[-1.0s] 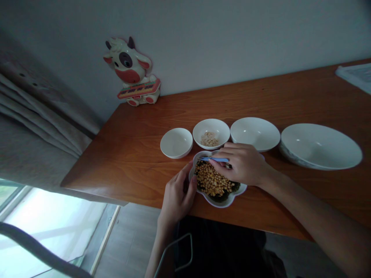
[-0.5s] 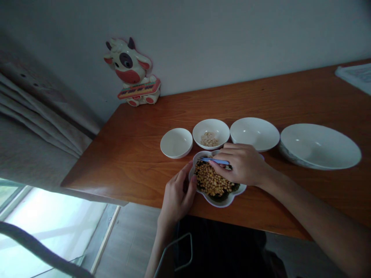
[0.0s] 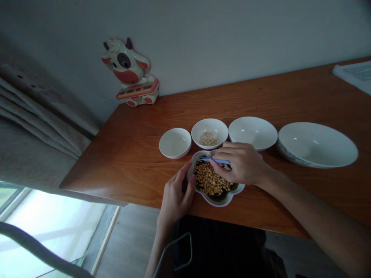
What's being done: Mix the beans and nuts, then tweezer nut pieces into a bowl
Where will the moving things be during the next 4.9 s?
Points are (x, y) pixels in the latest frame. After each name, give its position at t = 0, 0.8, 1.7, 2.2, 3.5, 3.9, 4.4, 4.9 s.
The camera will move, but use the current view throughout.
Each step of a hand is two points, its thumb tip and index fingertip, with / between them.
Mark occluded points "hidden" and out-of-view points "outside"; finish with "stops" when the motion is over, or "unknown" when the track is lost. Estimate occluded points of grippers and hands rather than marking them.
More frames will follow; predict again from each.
blue tweezers: (215, 161) (214, 161) (220, 156) (224, 150) (226, 151) (227, 152) (229, 148) (230, 146)
small pale nut piece: hidden hidden (200, 149) (205, 141) (207, 143) hidden hidden hidden
right hand: (212, 161)/(218, 165) (211, 162)/(218, 166) (217, 157)/(220, 162) (219, 150)/(225, 155) (221, 149)/(231, 159) (221, 148)/(233, 161) (223, 145)/(235, 157) (226, 146)/(234, 152)

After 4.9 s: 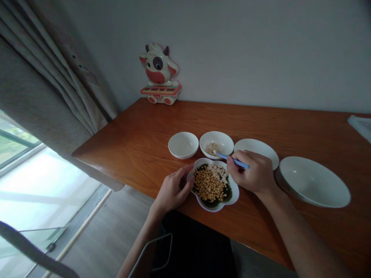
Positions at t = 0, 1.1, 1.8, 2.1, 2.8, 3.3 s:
blue tweezers: (233, 160) (239, 170) (236, 158) (237, 158) (228, 155) (228, 156)
right hand: (229, 159)/(235, 167) (235, 167)/(243, 176) (233, 158)/(235, 161) (234, 158)/(236, 162) (226, 160)/(218, 153) (227, 160)/(222, 152)

